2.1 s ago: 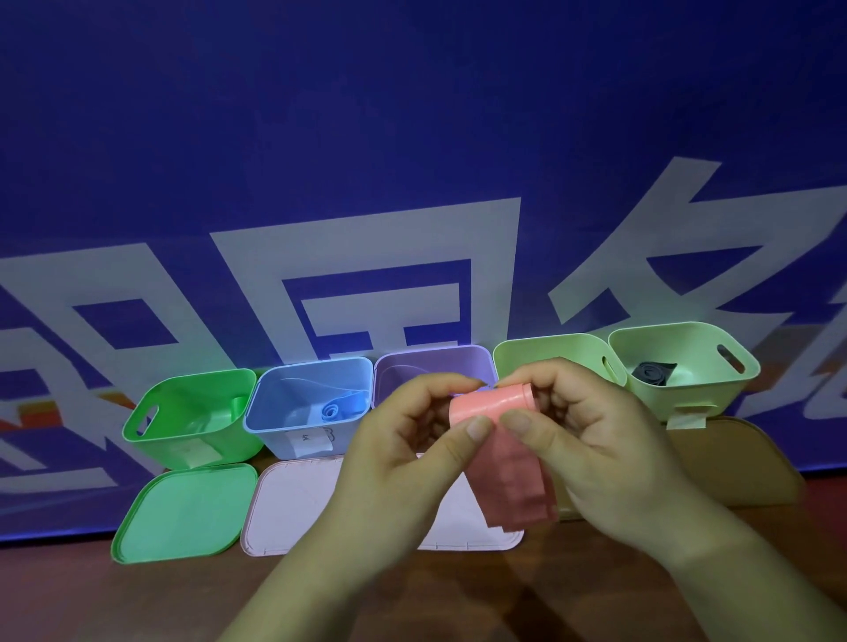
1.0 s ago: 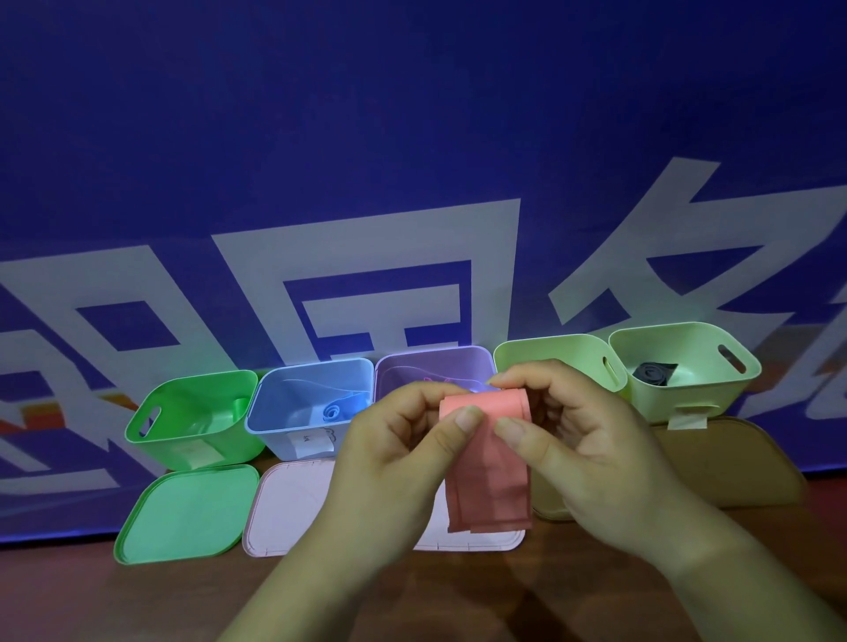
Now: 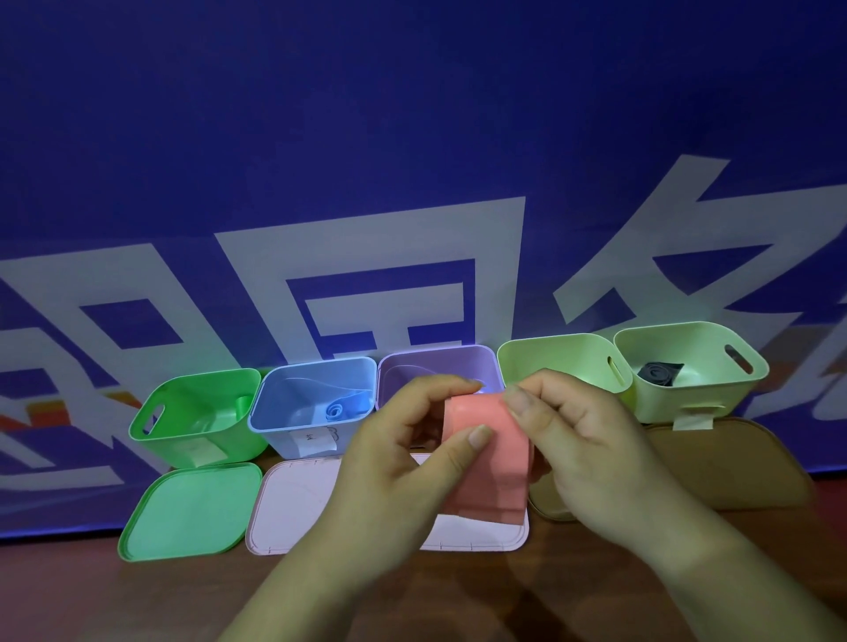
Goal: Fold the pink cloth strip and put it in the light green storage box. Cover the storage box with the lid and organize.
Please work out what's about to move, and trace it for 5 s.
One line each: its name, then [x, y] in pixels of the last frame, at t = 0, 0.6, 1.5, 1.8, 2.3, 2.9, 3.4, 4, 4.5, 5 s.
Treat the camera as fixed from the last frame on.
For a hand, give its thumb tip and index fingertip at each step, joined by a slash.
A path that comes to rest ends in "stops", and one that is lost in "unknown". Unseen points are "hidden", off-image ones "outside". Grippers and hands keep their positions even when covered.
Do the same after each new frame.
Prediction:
pink cloth strip: [490, 458] [481, 441] [485, 435] [483, 433] [484, 431] [489, 431] [482, 418] [487, 412] [506, 388] [552, 372]
left hand: [486, 431]/[484, 388] [472, 413]/[480, 392] [484, 432]/[475, 380] [481, 424]/[472, 388] [479, 418]/[478, 409] [490, 442]/[480, 393] [480, 420]/[475, 395] [487, 421]/[484, 388] [508, 392]/[511, 374] [550, 369]/[557, 363]
right hand: [509, 394]/[507, 430] [498, 429]/[488, 384] [511, 399]/[499, 417] [505, 414]/[492, 386] [502, 423]/[495, 386] [520, 404]/[503, 415] [509, 418]/[496, 380] [517, 408]/[501, 386] [547, 401]/[546, 390] [583, 392]/[597, 378]

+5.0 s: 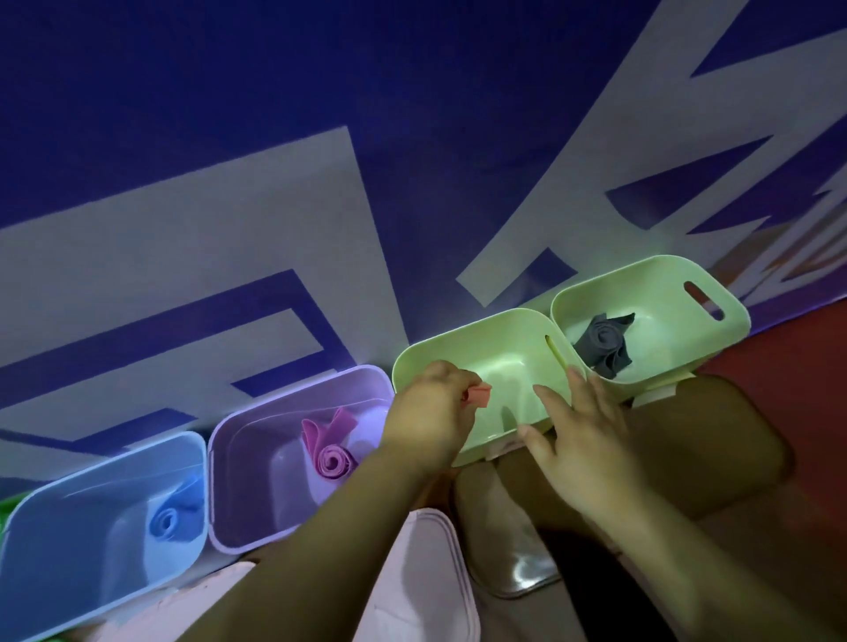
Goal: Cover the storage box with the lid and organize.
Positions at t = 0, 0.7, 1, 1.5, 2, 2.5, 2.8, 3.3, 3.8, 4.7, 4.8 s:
pink cloth strip: [476, 396] [480, 422] [480, 422] [480, 422] hidden hidden hidden hidden hidden hidden hidden
brown lid: [523, 510] [523, 510] [544, 502] [553, 509] [519, 467] [496, 382] [489, 382] [487, 376] [482, 382] [491, 379] [491, 379]
pale pink lid: [421, 589] [421, 589] [421, 589] [421, 589] [421, 589] [421, 589] [421, 589] [421, 589] [421, 589] [421, 589] [386, 609]
left hand: [473, 403]/[481, 384] [484, 612]/[480, 549] outside/[494, 579] outside/[500, 595] [434, 469]/[435, 438] [444, 373]/[418, 335] [483, 416]/[454, 360] [484, 411]/[457, 359] [466, 428]/[442, 373] outside outside
right hand: [525, 426]/[540, 388] [558, 613]/[548, 584] [560, 614]/[552, 592] [562, 612]/[567, 612] [596, 454]/[589, 400] [529, 410]/[544, 331] [516, 396]/[527, 334] [511, 387]/[520, 334] [519, 399]/[530, 346] outside/[429, 638] outside

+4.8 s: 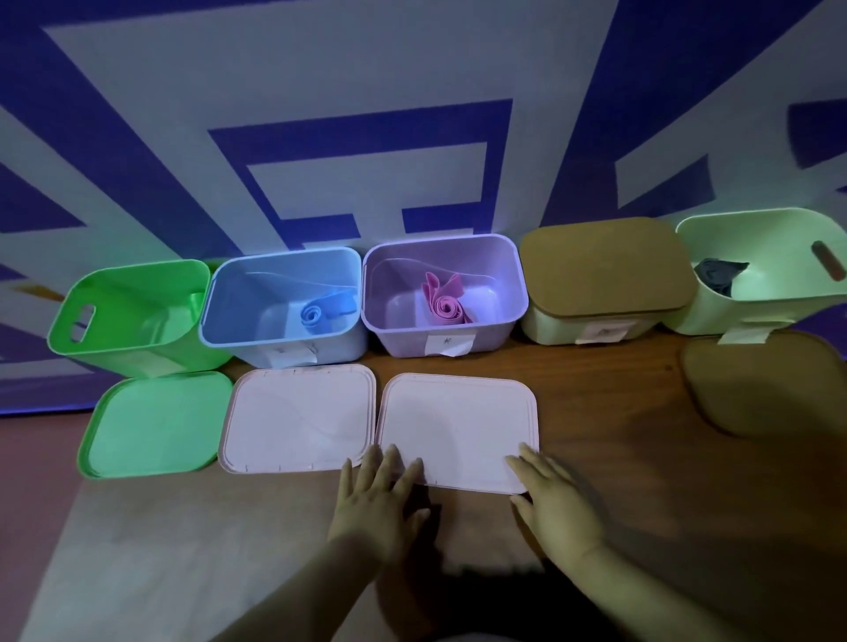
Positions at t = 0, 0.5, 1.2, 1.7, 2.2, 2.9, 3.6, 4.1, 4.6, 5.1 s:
pale pink lid: [458, 432] [460, 419] [460, 330] [452, 300] [446, 293] [443, 286] [442, 281] stops
pale pink lid: [299, 418] [299, 418] [299, 418] [299, 418] [299, 418] [299, 418] [299, 418] [299, 418] [299, 418] [337, 438]
left hand: [426, 517]/[416, 478] [422, 490]/[414, 445] [391, 276]/[376, 239] [431, 274]/[409, 226] [427, 301]/[410, 264] [420, 298]/[402, 264] [423, 301]/[402, 266] [392, 305]/[375, 268] [285, 476]/[277, 446] [269, 526]/[278, 479]
right hand: [514, 522]/[507, 473] [527, 460]/[524, 435] [524, 340]/[533, 282] [487, 296]/[503, 251] [484, 292]/[499, 269] [473, 292]/[493, 261] [469, 291]/[487, 263] [459, 306]/[476, 267] [349, 467]/[350, 419] [355, 498]/[361, 492]

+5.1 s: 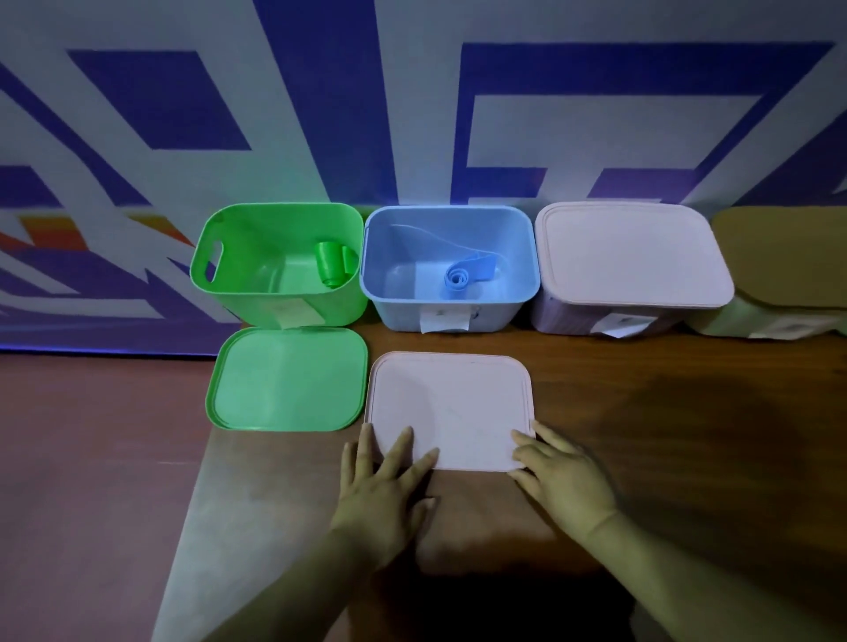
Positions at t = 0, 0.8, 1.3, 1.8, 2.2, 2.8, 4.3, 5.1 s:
pale pink lid: [450, 410] [449, 428] [466, 408] [466, 404] [473, 343] [452, 254] stops
green lid: [288, 379] [288, 379] [288, 379] [288, 379] [288, 379] [288, 379] [288, 379] [310, 383]
left hand: [434, 498]/[433, 449] [412, 495]/[412, 465] [418, 482]/[413, 466] [432, 474]/[429, 440] [413, 357]/[359, 291] [425, 313]/[409, 234] [298, 389]/[267, 356] [268, 414]/[236, 393]
right hand: [516, 476]/[521, 471] [521, 485]/[532, 485] [522, 462]/[537, 469] [533, 461]/[527, 417] [542, 311]/[562, 262] [509, 206]/[535, 179] [398, 375]/[398, 345] [366, 423]/[360, 385]

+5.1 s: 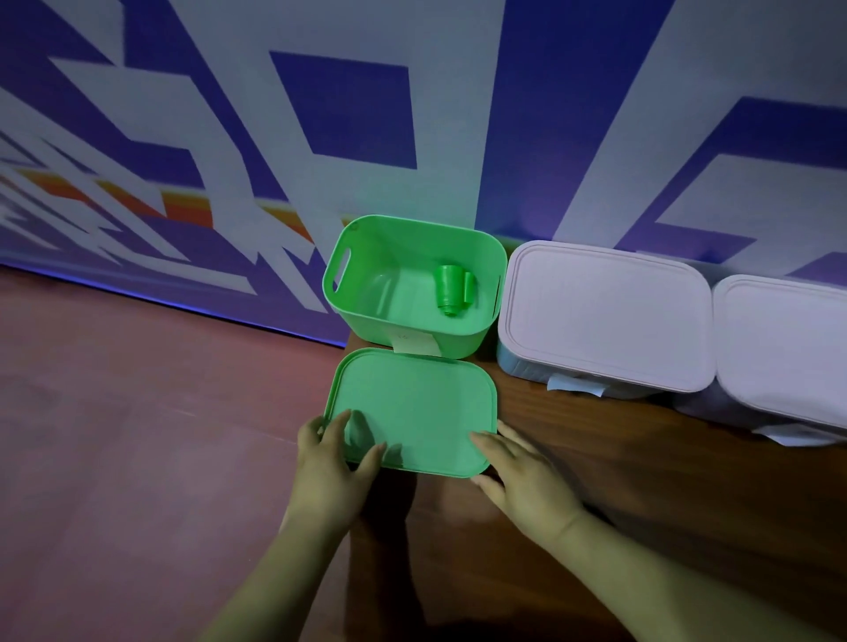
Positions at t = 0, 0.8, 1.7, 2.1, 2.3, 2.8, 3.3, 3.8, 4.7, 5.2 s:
green lid: [412, 412] [416, 349] [418, 282] [420, 285] [417, 284] [406, 258] stops
left hand: [379, 448]/[345, 414] [358, 326]/[284, 273] [406, 325]/[390, 252] [408, 322]/[393, 252] [409, 321]/[393, 252] [470, 348]/[451, 277] [793, 554]/[762, 446] outside outside outside
right hand: [475, 478]/[471, 432] [505, 313]/[512, 271] [466, 306]/[479, 261] [464, 317]/[478, 266] [465, 317]/[478, 266] [576, 346]/[590, 290] outside outside outside outside

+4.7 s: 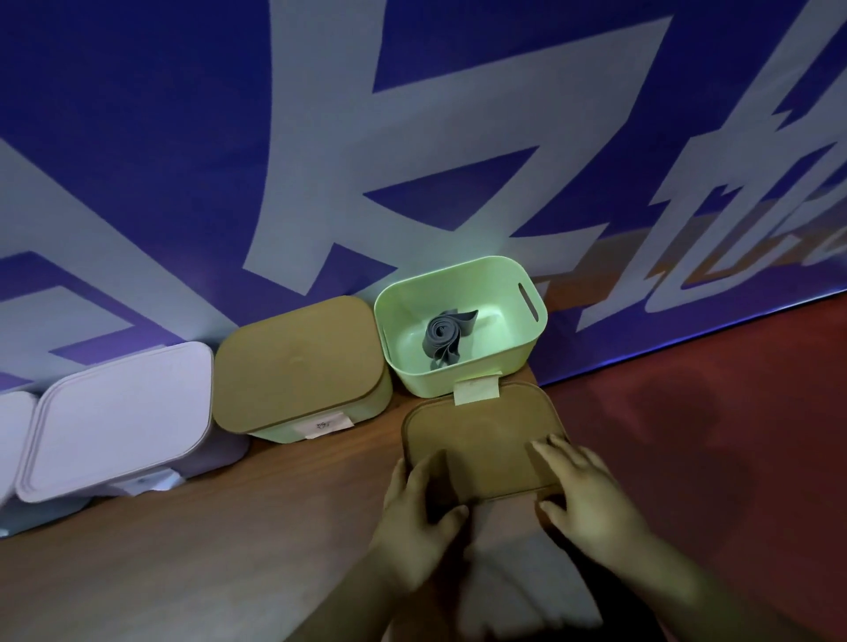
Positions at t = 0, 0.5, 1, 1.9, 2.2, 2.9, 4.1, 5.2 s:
brown lid: [484, 441] [412, 503] [342, 624] [334, 592] [429, 491] [466, 306] [468, 313] [455, 319]
left hand: [464, 511]/[438, 451] [353, 549]/[316, 494] outside/[230, 607] outside/[265, 582] [382, 597]/[368, 480] [471, 353]/[426, 295] [470, 349]/[428, 299] [438, 335]/[418, 305]
right hand: [542, 497]/[535, 436] [471, 540]/[463, 490] [387, 542]/[396, 510] outside/[352, 569] [465, 620]/[451, 486] [526, 343]/[492, 268] [519, 348]/[492, 278] [494, 321]/[501, 263]

